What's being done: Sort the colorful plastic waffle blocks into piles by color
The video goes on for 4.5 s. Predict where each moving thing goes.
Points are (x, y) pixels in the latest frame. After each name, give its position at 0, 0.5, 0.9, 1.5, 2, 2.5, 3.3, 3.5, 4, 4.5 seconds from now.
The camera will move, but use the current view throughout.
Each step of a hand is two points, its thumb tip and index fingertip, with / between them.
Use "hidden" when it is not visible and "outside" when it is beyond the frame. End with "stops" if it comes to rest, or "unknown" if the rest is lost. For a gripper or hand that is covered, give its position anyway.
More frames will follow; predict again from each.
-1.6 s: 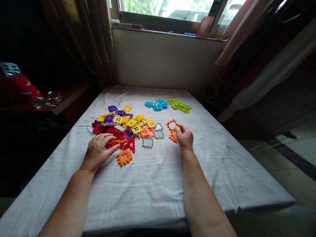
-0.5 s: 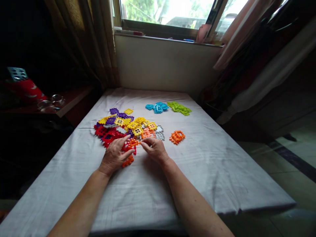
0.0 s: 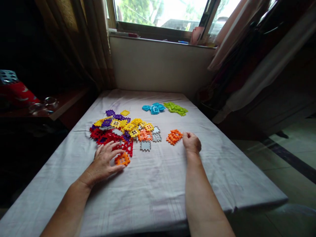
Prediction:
orange square waffle block: (122, 159) (122, 153) (124, 149) (174, 134) hidden hidden hidden hidden hidden hidden
orange square waffle block: hidden hidden hidden hidden (111, 139) (138, 138) hidden hidden hidden hidden
orange waffle block: hidden hidden hidden hidden hidden hidden hidden hidden (142, 135) (150, 135)
gray solid square waffle block: (145, 145) (145, 145) (145, 145) (145, 145) (145, 145) (145, 145) (145, 145) (145, 145) (136, 146) (132, 147)
left hand: (122, 165)/(122, 153) (121, 157)/(120, 150) (117, 151)/(119, 146) (110, 147)/(110, 143) (105, 144)/(107, 141) (125, 149)/(127, 143) (131, 147)/(130, 135) (145, 154)/(147, 148) (133, 150)/(134, 146) (128, 148)/(128, 148)
right hand: (185, 133)/(184, 135) (145, 143)/(143, 143) (130, 148)/(129, 149) (180, 132)/(180, 132) (174, 131)/(172, 130) (145, 139)/(144, 140) (162, 136)/(162, 131) (166, 137)/(165, 133) (151, 138)/(150, 136) (150, 141)/(149, 141)

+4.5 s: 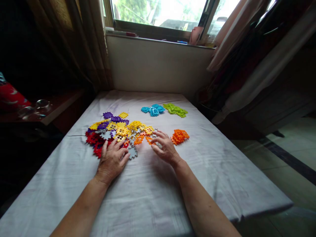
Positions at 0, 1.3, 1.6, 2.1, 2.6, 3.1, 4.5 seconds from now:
orange waffle block: (139, 140) (146, 139) (154, 136) (181, 135) hidden hidden hidden
orange square waffle block: hidden hidden (140, 142) (140, 142) (140, 142) (140, 142) (180, 136)
orange waffle block: hidden hidden hidden (144, 133) (145, 132) (159, 133) hidden
gray solid square waffle block: (132, 152) (134, 152) (131, 154) (126, 157) stops
left hand: (128, 153)/(127, 153) (134, 152)/(137, 145) (135, 154)/(139, 148) (106, 144)/(107, 139) (104, 143)/(104, 138) (105, 143)/(105, 137) (126, 153)/(127, 146)
right hand: (151, 146)/(149, 145) (146, 142)/(145, 144) (151, 140)/(152, 140) (184, 135)/(185, 132) (148, 134)/(147, 133) (160, 136)/(160, 135) (183, 141)/(186, 138)

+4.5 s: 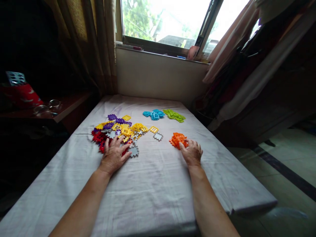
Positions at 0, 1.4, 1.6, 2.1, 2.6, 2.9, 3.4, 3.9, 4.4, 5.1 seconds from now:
orange waffle block: hidden (133, 140) (165, 133) (178, 138) hidden hidden hidden hidden hidden hidden
pile of orange waffle blocks: (179, 140) (179, 140) (179, 140) (179, 140) (177, 140) (178, 139) (186, 126) (189, 129) stops
left hand: (129, 152)/(130, 146) (119, 151)/(122, 144) (119, 151)/(121, 144) (116, 146)/(117, 141) (99, 141)/(99, 136) (101, 141)/(100, 136) (101, 142)/(100, 138) (101, 141)/(101, 137) (94, 138)/(95, 134) (92, 138)/(92, 134)
right hand: (182, 143)/(185, 141) (134, 144)/(134, 145) (161, 136)/(162, 137) (179, 137)/(179, 136) (169, 142)/(173, 135) (169, 142)/(176, 134) (181, 127)/(183, 125) (170, 135)/(171, 129) (168, 140)/(168, 135) (169, 140)/(168, 135)

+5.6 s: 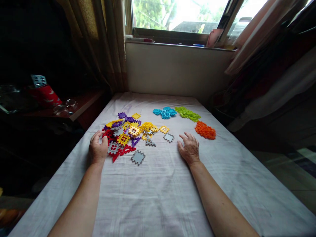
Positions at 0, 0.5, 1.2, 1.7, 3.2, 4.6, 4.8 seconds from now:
right hand: (180, 142)/(179, 136) (179, 142)/(178, 137) (179, 141)/(177, 138) (179, 142)/(176, 138) (178, 142)/(176, 138) (178, 142)/(176, 139) (172, 143)/(171, 138)

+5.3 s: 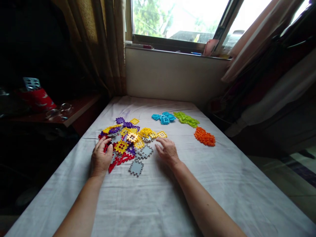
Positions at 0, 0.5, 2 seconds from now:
yellow square waffle block: (161, 136) (170, 134) (176, 134)
right hand: (156, 145)/(154, 141) (171, 137)/(171, 133) (147, 143)/(148, 139)

